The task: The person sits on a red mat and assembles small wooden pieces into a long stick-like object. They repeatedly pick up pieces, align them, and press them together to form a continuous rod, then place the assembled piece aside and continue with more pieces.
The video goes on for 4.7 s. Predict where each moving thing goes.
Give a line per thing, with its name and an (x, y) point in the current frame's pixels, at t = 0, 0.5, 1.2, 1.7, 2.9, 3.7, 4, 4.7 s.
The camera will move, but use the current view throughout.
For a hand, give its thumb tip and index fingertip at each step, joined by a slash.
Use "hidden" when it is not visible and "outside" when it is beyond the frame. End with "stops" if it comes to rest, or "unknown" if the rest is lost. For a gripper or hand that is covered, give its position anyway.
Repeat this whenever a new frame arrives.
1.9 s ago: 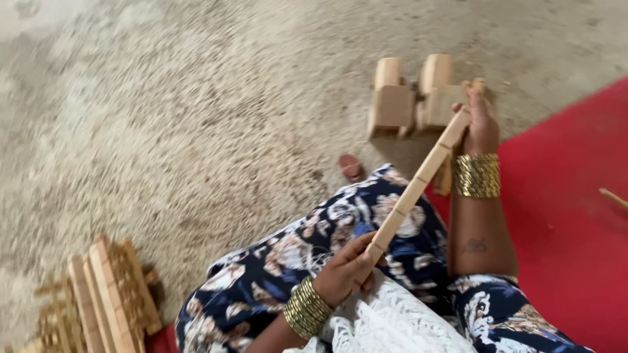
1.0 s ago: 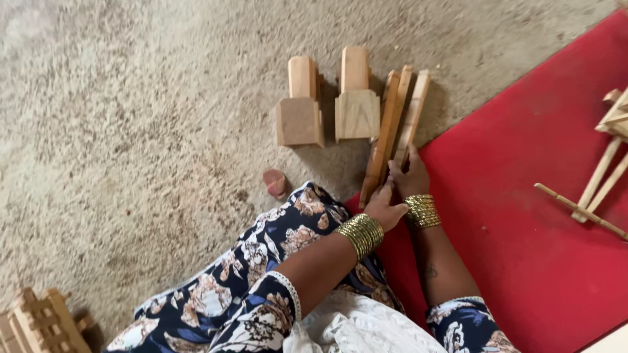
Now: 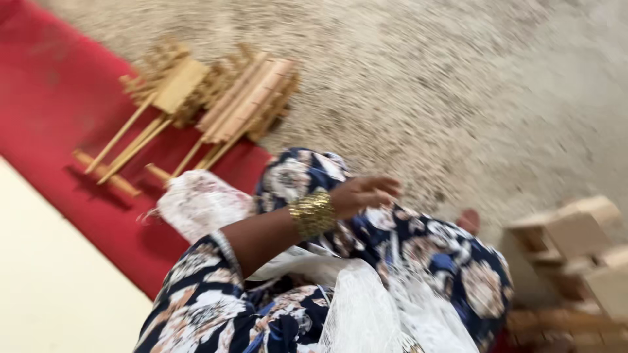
pinkish notched wooden stick: (233, 92) (233, 92) (233, 92) (254, 103) (287, 83) (466, 173) (433, 166) (416, 157)
small reddish-brown sandpaper piece: hidden hidden (279, 200) (274, 188) (299, 163) (444, 200) hidden hidden
left hand: (384, 200)/(394, 189) (271, 166)/(274, 157) (257, 162)/(258, 158) (255, 144)/(232, 137) (286, 155)/(293, 145) (422, 209)/(433, 199) (389, 190)/(399, 186) (395, 173)/(395, 155)
right hand: (526, 288)/(524, 300) (426, 161)/(421, 159) (273, 182)/(275, 188) (268, 187)/(269, 179) (305, 157)/(301, 152) (446, 194)/(475, 188) (418, 177)/(418, 168) (410, 184)/(418, 162)

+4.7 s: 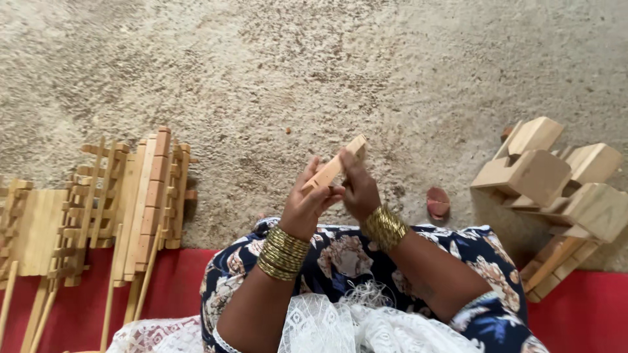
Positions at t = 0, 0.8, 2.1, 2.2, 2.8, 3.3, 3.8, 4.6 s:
pinkish notched wooden stick: (335, 166) (338, 167) (333, 152) (333, 149) (324, 163) (334, 171) (334, 166) (341, 175)
left hand: (325, 185)/(316, 159) (314, 189)/(319, 167) (297, 155)/(307, 136) (298, 148)/(310, 130) (285, 166)/(296, 161) (313, 176)/(315, 161) (280, 176)/(297, 155) (320, 186)/(319, 152)
right hand: (346, 176)/(342, 152) (332, 194)/(323, 183) (338, 171)/(330, 150) (351, 157)/(341, 137) (339, 168)/(330, 152) (314, 189)/(315, 167) (359, 156)/(356, 140) (331, 190)/(323, 176)

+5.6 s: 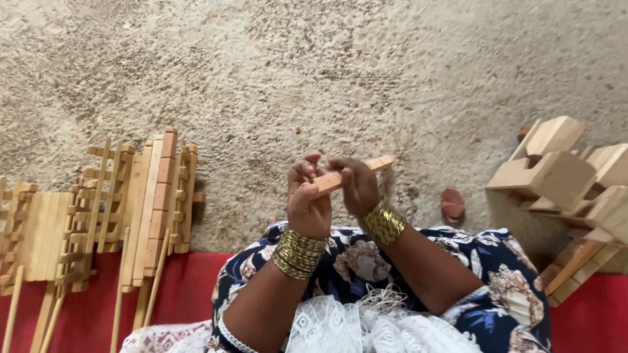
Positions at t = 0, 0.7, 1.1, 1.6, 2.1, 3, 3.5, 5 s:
pinkish notched wooden stick: (346, 176) (345, 172) (343, 165) (354, 168) (336, 156) (331, 169) (341, 166) (343, 157)
left hand: (314, 186)/(307, 171) (307, 181)/(298, 162) (287, 157)/(287, 156) (299, 165)/(307, 167) (248, 153)/(270, 145) (287, 163)/(312, 163) (307, 161)/(341, 161) (317, 159)/(335, 158)
right hand: (349, 168)/(333, 161) (345, 166)/(337, 150) (354, 156)/(346, 144) (331, 170)/(334, 160) (397, 160)/(399, 149) (363, 159)/(348, 157) (343, 169)/(344, 158) (368, 148)/(362, 149)

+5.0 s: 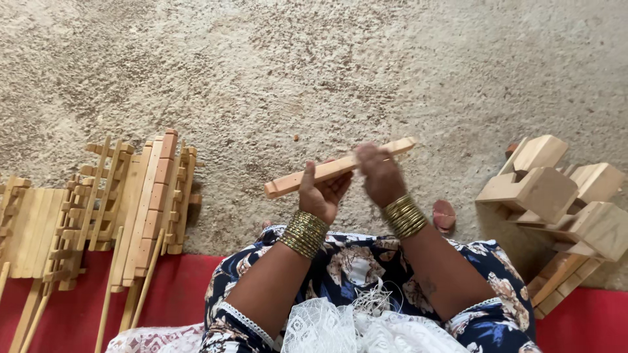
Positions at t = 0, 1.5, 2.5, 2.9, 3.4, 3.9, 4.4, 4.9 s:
left hand: (314, 168)/(331, 167) (306, 167)/(315, 162) (288, 167)/(317, 158) (290, 164)/(321, 160) (308, 154)/(324, 163) (325, 167)/(326, 163) (318, 170)/(316, 164) (317, 171)/(314, 163)
right hand: (365, 158)/(359, 159) (379, 156)/(374, 160) (386, 151)/(375, 151) (327, 182)/(328, 180) (407, 149)/(398, 134) (348, 167)/(340, 163) (341, 169)/(333, 170) (390, 151)/(381, 141)

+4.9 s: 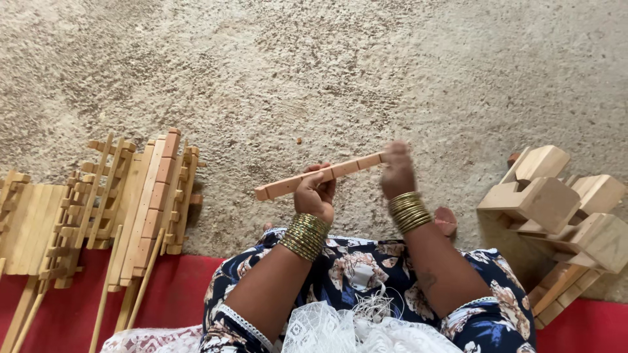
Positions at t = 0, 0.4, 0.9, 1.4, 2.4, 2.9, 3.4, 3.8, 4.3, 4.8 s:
small reddish-brown sandpaper piece: hidden hidden hidden hidden (391, 167) (393, 190) (406, 168) (382, 172) hidden hidden
left hand: (319, 174)/(317, 166) (315, 176)/(315, 168) (317, 175)/(317, 168) (314, 175)/(314, 168) (320, 172)/(315, 160) (316, 165)/(311, 163) (326, 153)/(334, 161) (326, 157)/(332, 158) (334, 158)/(336, 154) (335, 160)/(337, 156)
right hand: (392, 157)/(384, 146) (360, 163)/(352, 158) (328, 191)/(324, 173) (361, 165)/(352, 166) (356, 170)/(348, 156) (394, 187)/(411, 164) (408, 163)/(411, 159) (382, 174)/(377, 162) (357, 180)/(348, 168) (383, 172)/(377, 160)

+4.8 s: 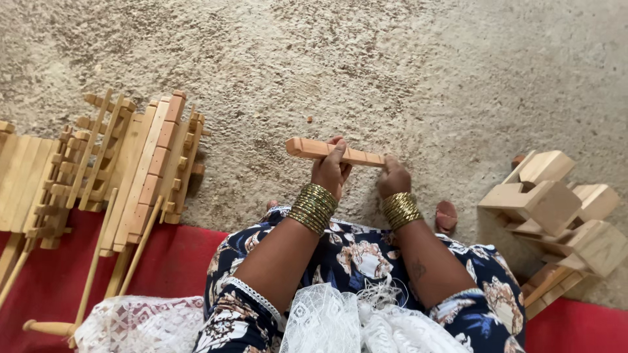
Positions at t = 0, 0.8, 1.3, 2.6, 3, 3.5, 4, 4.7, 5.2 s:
pinkish notched wooden stick: (341, 154) (344, 152) (346, 159) (338, 158) (337, 157) (342, 159) (331, 150) (332, 157) (329, 153)
left hand: (342, 144)/(344, 139) (346, 149)/(349, 142) (350, 150)/(354, 151) (338, 150)/(342, 149) (340, 151)/(341, 148) (348, 152)/(350, 151) (336, 145)/(335, 146) (331, 144)/(335, 150) (313, 146)/(323, 144)
right hand: (387, 161)/(383, 148) (401, 174)/(394, 158) (359, 169)/(352, 154) (368, 164)/(362, 150) (370, 159)/(359, 145) (352, 168)/(342, 158) (375, 164)/(368, 152) (372, 162)/(368, 151) (382, 159)/(375, 135)

